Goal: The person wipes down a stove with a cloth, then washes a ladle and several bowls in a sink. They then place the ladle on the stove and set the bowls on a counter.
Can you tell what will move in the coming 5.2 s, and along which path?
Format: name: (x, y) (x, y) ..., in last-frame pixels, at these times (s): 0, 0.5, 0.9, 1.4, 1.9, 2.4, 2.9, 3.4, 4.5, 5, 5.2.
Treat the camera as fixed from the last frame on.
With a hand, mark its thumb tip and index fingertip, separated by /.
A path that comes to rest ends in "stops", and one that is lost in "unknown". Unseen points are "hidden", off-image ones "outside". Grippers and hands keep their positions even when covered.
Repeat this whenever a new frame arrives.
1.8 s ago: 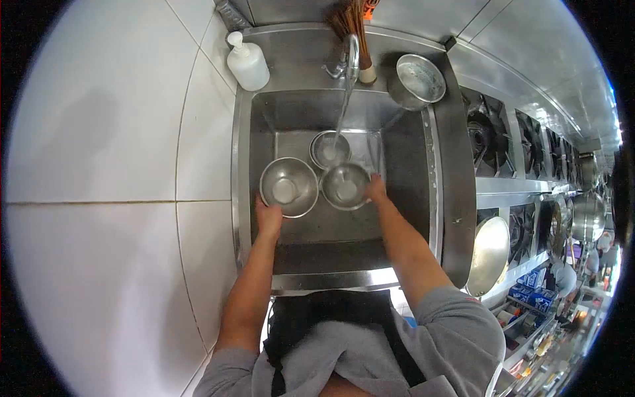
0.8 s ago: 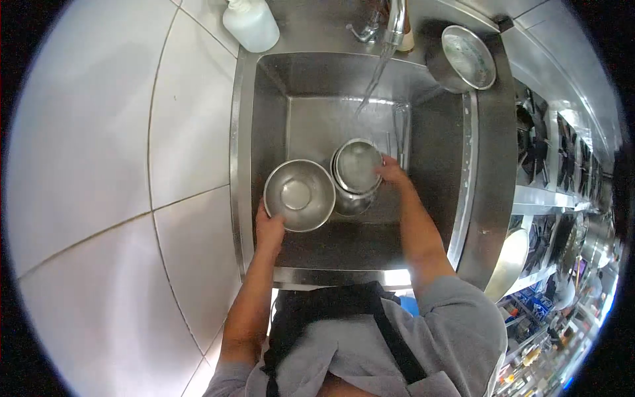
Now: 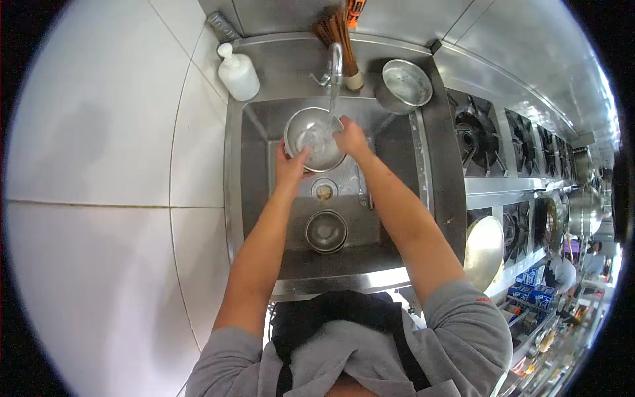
large steel bowl: (315, 140) (319, 127) (310, 125) (314, 121) (320, 122) (324, 121) (349, 135) (290, 107) (331, 167) (324, 140) (335, 141)
medium steel bowl: (325, 231) (325, 231) (325, 231) (325, 231) (325, 231) (325, 231) (325, 231) (328, 233) (330, 171) (328, 144) hidden
nested small steel bowls: (317, 139) (322, 126) (313, 126) (315, 128) (319, 128) (322, 128) (347, 134) hidden hidden hidden hidden
left hand: (306, 150)/(291, 140) (314, 140)/(319, 136) (305, 135)/(314, 131) (310, 129)/(319, 124) (313, 123)/(326, 120) (315, 122)/(325, 117) (323, 118)/(327, 106) (317, 227)/(302, 223) (312, 159)/(311, 155) (311, 149)/(313, 133) (315, 137)/(317, 114)
right hand: (334, 129)/(339, 121) (344, 109)/(343, 101) (336, 110)/(339, 103) (340, 114)/(344, 109) (344, 121)/(347, 115) (345, 133)/(351, 130) (363, 147)/(366, 138) (317, 110)/(313, 90) (347, 158)/(356, 143) (320, 92)/(324, 77) (319, 90)/(311, 82)

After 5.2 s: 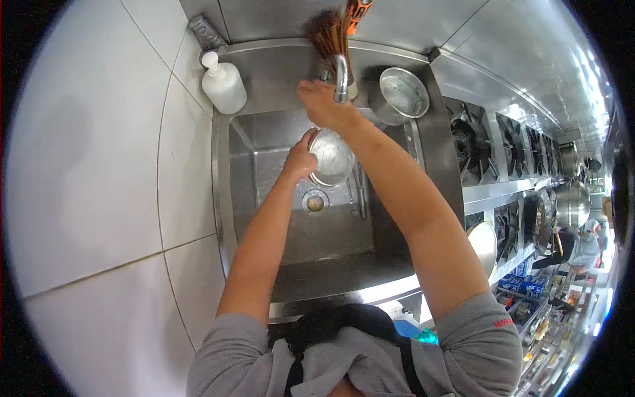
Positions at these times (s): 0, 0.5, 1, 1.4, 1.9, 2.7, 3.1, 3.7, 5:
large steel bowl: (330, 157) (357, 183) (458, 260) (391, 247) (377, 273) (507, 273) (548, 272) (526, 328) (522, 365)
medium steel bowl: hidden hidden hidden hidden hidden hidden hidden (525, 327) (521, 366)
chrome faucet handle: (319, 81) (325, 89) (333, 99) (333, 99) (333, 99) hidden hidden hidden hidden
left hand: (309, 153)/(311, 127) (326, 169)/(359, 150) (397, 257)/(447, 233) (353, 230)/(388, 217) (346, 258)/(384, 253) (492, 280)/(491, 263) (546, 280)/(547, 270) (527, 320)/(525, 319) (530, 263)/(529, 265)
right hand: (312, 102)/(303, 93) (337, 204)/(343, 191) (405, 190)/(389, 177) (376, 287)/(380, 274) (376, 359)/(377, 356) (395, 381)/(389, 381) (475, 346)/(472, 345) (522, 333)/(519, 331) (517, 367)/(515, 367)

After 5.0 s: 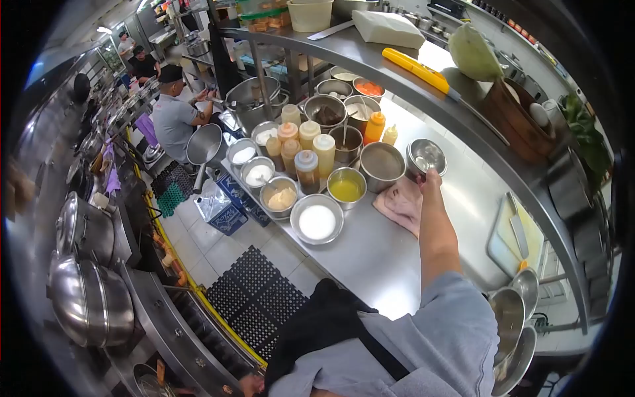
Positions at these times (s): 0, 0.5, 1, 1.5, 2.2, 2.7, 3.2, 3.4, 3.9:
large steel bowl: (427, 158) (396, 115) hidden hidden hidden hidden hidden hidden hidden
medium steel bowl: (427, 158) (396, 115) hidden hidden hidden hidden hidden hidden hidden
left hand: (244, 368)/(248, 370) (250, 338)/(251, 338) outside outside outside outside outside outside unknown
right hand: (430, 168)/(427, 167) (419, 143)/(419, 145) (235, 372)/(229, 369) outside outside unknown

